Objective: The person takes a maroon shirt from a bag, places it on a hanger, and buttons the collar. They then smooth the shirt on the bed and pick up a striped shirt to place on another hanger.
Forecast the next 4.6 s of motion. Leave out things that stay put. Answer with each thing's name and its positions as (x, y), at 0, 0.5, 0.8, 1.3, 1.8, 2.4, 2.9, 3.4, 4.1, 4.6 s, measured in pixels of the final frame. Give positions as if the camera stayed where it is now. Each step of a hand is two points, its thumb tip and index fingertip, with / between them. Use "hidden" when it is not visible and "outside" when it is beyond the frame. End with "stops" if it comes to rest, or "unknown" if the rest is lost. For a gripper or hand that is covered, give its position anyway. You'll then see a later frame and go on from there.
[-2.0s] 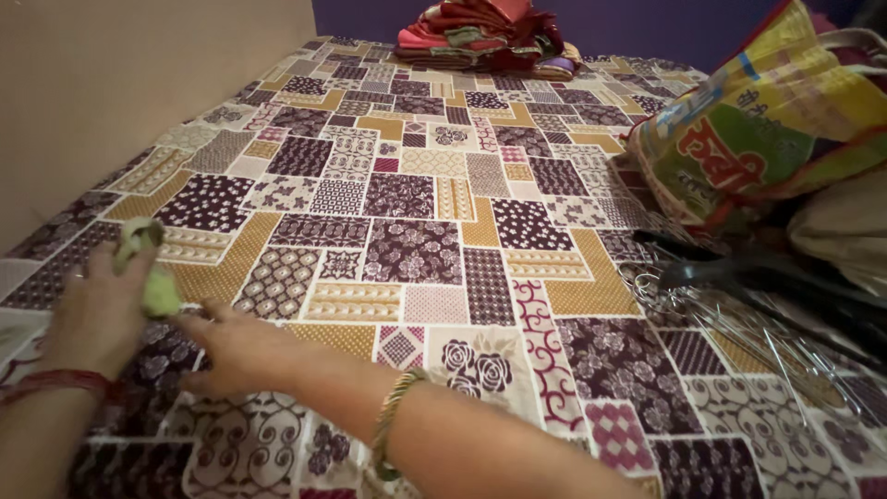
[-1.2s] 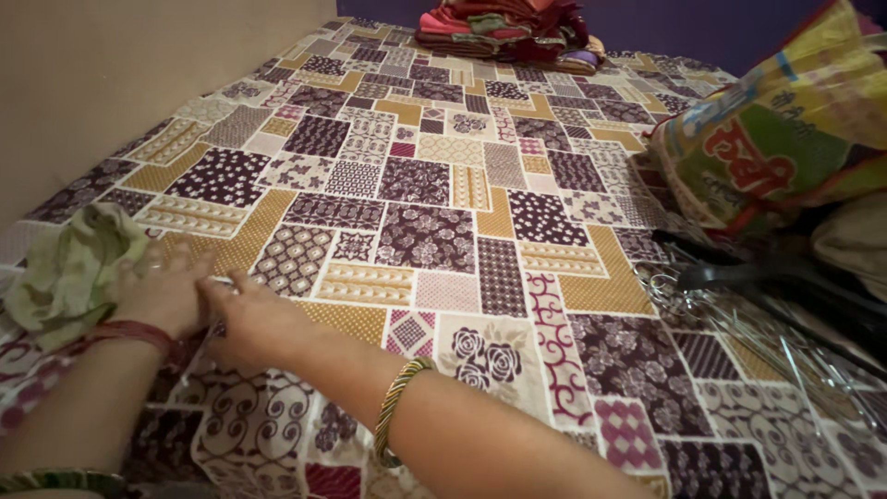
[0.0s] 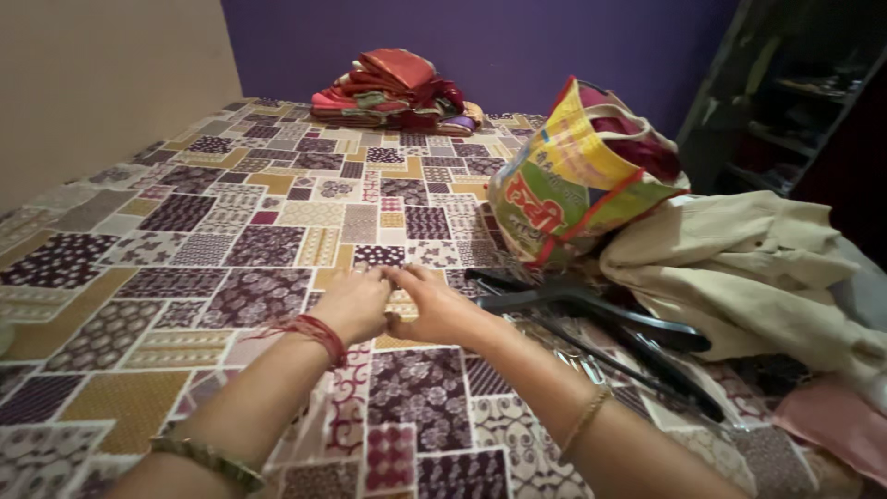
left hand: (389, 319)/(387, 288) (485, 323)/(481, 311) (505, 285)/(506, 243) (533, 252)/(541, 204) (548, 220)/(558, 170) (539, 237)/(538, 217) (523, 233)/(525, 227) (545, 222)/(530, 230) (528, 227)/(519, 231) (518, 228)/(518, 222)
right hand: (391, 329)/(386, 266) (499, 327)/(492, 281) (524, 277)/(526, 234) (567, 192)/(597, 145) (561, 219)/(568, 209) (556, 256)/(554, 252) (601, 191)/(613, 174) (601, 198)/(642, 165) (572, 213)/(618, 166) (614, 188)/(626, 178)

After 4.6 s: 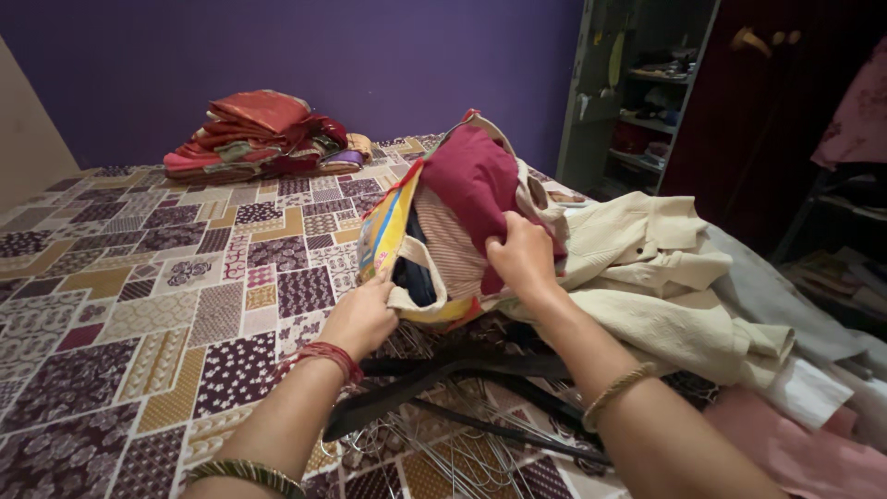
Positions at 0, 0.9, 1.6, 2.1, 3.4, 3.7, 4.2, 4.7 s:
yellow and green shopping bag: (437, 247) (436, 275) stops
maroon shirt: (482, 187) (193, 222) (90, 401) (173, 497) (134, 498) outside (102, 474) (81, 484)
left hand: (390, 304)/(392, 293) (302, 294)/(299, 267) (78, 351)/(76, 338) (180, 431)/(166, 424) (157, 363)/(153, 368) (111, 392)/(126, 387) (128, 342)/(145, 315) (101, 335)/(120, 285)
right hand: (491, 237)/(503, 221) (327, 249)/(327, 217) (218, 338)/(231, 322) outside/(258, 461) (146, 446)/(140, 413) (65, 498)/(62, 467) (183, 399)/(237, 376) (267, 264)/(253, 231)

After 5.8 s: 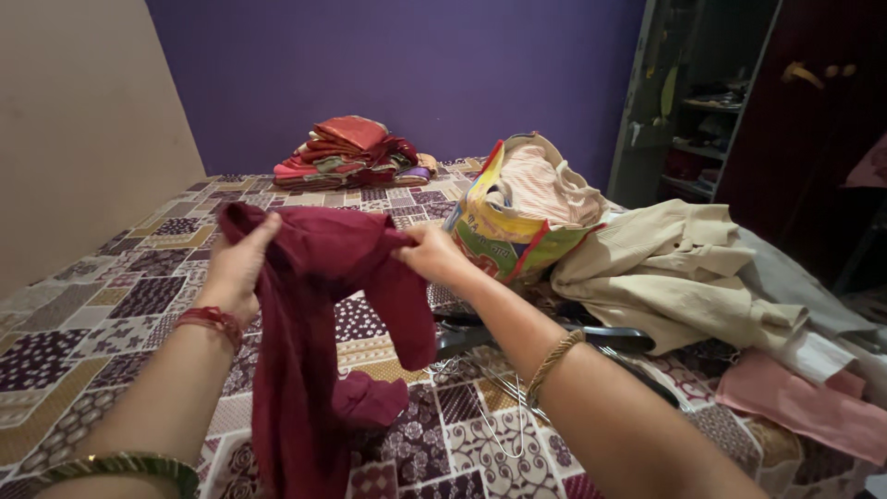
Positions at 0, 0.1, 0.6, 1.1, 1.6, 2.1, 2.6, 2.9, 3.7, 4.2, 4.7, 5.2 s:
maroon shirt: (316, 312) (322, 318) (349, 341) (332, 317) (340, 312) (337, 367) (335, 371) (329, 352) (339, 338) (376, 397) (391, 343) (378, 332)
left hand: (274, 218)/(267, 218) (294, 241)/(234, 231) (391, 252)/(360, 229) (315, 225)/(320, 223) (316, 204)/(333, 211) (348, 251)/(357, 256) (345, 250)/(349, 256) (306, 216)/(321, 220) (343, 210)/(339, 215) (371, 324)/(397, 306) (345, 251)/(366, 278) (342, 234)/(367, 242)
right hand: (393, 255)/(392, 248) (398, 241)/(398, 233) (373, 227)/(376, 215) (455, 210)/(442, 206) (406, 223)/(429, 186) (361, 242)/(356, 256) (396, 236)/(392, 243) (370, 314)/(387, 269) (396, 203)/(388, 217) (381, 290)/(384, 299) (412, 214)/(407, 217) (391, 272)/(401, 282)

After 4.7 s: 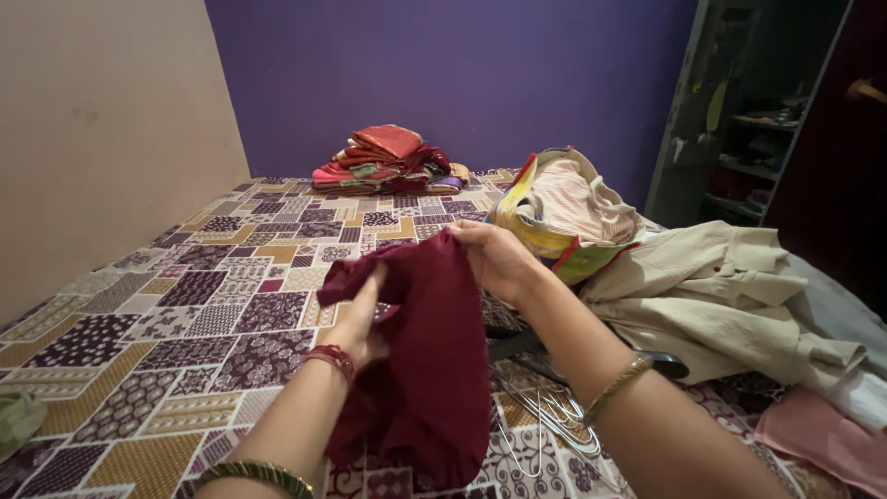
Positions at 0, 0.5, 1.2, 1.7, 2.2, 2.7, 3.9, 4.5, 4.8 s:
maroon shirt: (423, 353) (411, 342) (393, 308) (382, 309) (369, 298) (385, 203) (406, 372) (414, 399) (405, 418)
left hand: (383, 260)/(401, 288) (381, 243)/(405, 252) (289, 179)/(299, 174) (328, 188)/(301, 146) (312, 137)/(312, 149) outside (348, 293)/(340, 292) (399, 361)/(388, 341) (404, 378)/(391, 353)
right hand: (451, 228)/(446, 231) (427, 284)/(436, 294) (496, 200)/(483, 189) (500, 187)/(510, 153) (504, 154)/(491, 150) (559, 15)/(553, 40) (450, 284)/(455, 278) (429, 334)/(439, 312) (419, 358)/(420, 329)

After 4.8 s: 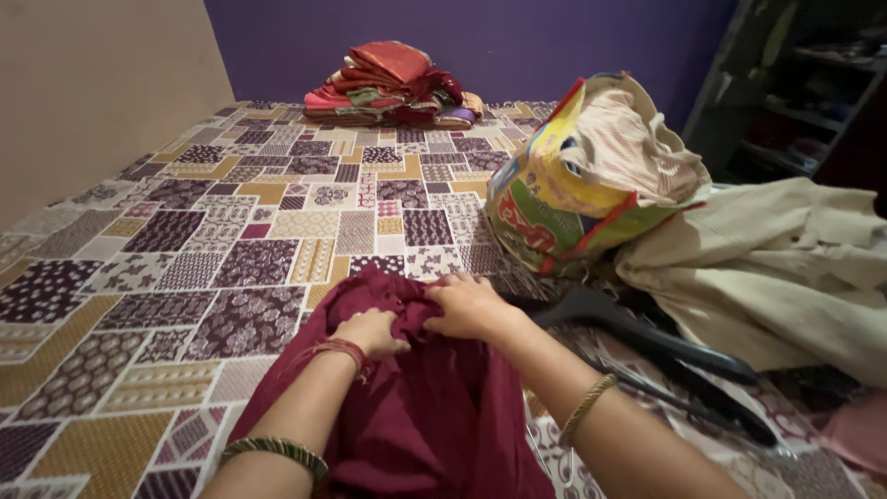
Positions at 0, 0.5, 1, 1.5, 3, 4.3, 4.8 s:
maroon shirt: (409, 395) (400, 421) (393, 415) (381, 416) (364, 392) (370, 387) (364, 397)
wide black plastic hanger: (589, 308) (589, 308) (589, 308) (589, 308) (604, 317) (607, 199) (666, 183)
left hand: (408, 350)/(393, 319) (372, 400)/(329, 338) (327, 342)/(326, 338) (303, 338)/(303, 336) (475, 331)/(454, 315) (527, 292)/(518, 275) (494, 314)/(478, 289)
right hand: (428, 330)/(429, 295) (391, 412)/(394, 369) (367, 399)/(377, 365) (365, 388)/(374, 358) (525, 310)/(544, 290) (544, 260)/(569, 254) (588, 218)/(602, 214)

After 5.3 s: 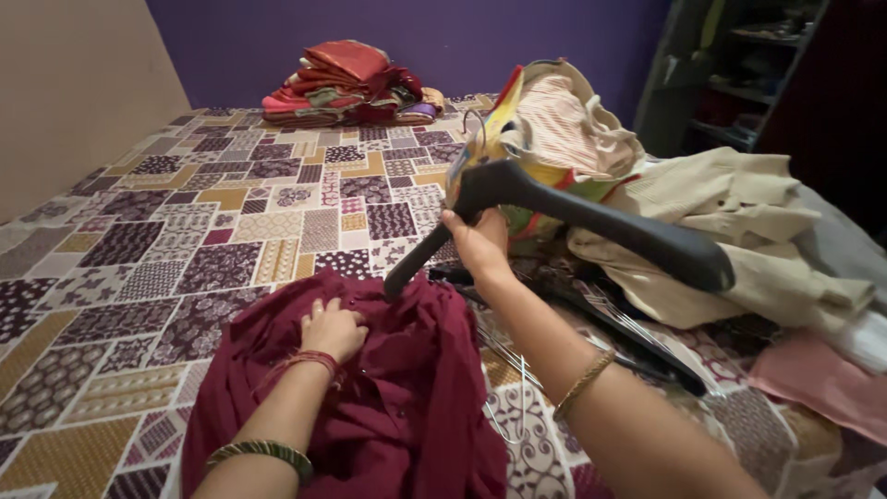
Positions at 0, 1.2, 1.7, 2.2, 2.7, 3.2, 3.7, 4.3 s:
maroon shirt: (353, 391) (344, 399) (325, 406) (324, 406) (333, 403) (333, 398) (332, 392) (311, 388)
wide black plastic hanger: (499, 183) (430, 215) (380, 244) (363, 234) (355, 225) (333, 219) (311, 213) (276, 211)
left hand: (362, 332)/(363, 320) (290, 267)/(295, 269) (302, 296)/(305, 302) (308, 296)/(286, 273) (303, 282)/(280, 257) (287, 279)/(265, 255) (248, 287)/(249, 256) (219, 291)/(228, 277)
right hand: (446, 215)/(461, 214) (386, 241)/(404, 230) (333, 252)/(338, 250) (323, 259)/(319, 261) (378, 297)/(385, 283) (398, 283)/(411, 265) (421, 280)/(421, 278) (433, 256)/(423, 254)

